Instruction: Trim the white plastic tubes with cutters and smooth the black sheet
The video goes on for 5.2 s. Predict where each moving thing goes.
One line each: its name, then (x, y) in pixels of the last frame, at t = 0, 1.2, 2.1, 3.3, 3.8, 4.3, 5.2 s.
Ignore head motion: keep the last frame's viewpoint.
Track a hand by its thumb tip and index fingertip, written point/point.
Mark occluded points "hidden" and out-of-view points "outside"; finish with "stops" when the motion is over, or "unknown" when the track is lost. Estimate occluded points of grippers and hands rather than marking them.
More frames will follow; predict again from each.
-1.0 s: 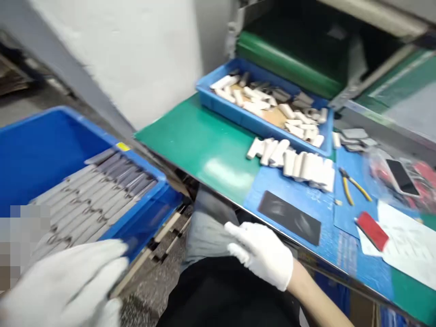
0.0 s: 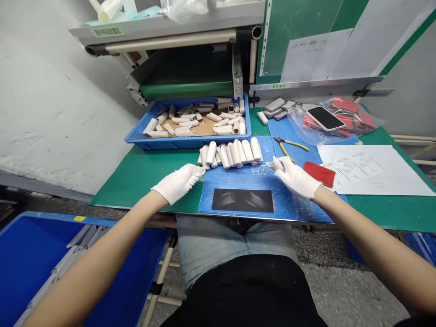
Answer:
white plastic tube: (201, 170) hidden (216, 191) (215, 196) (224, 197) stops
white plastic tube: hidden hidden (250, 193) (272, 194) (259, 199) (257, 199) (254, 197)
left hand: (200, 172)/(199, 172) (227, 202)/(222, 196) (230, 201)/(223, 196) (217, 200)/(210, 198) (229, 204)/(223, 195) unknown

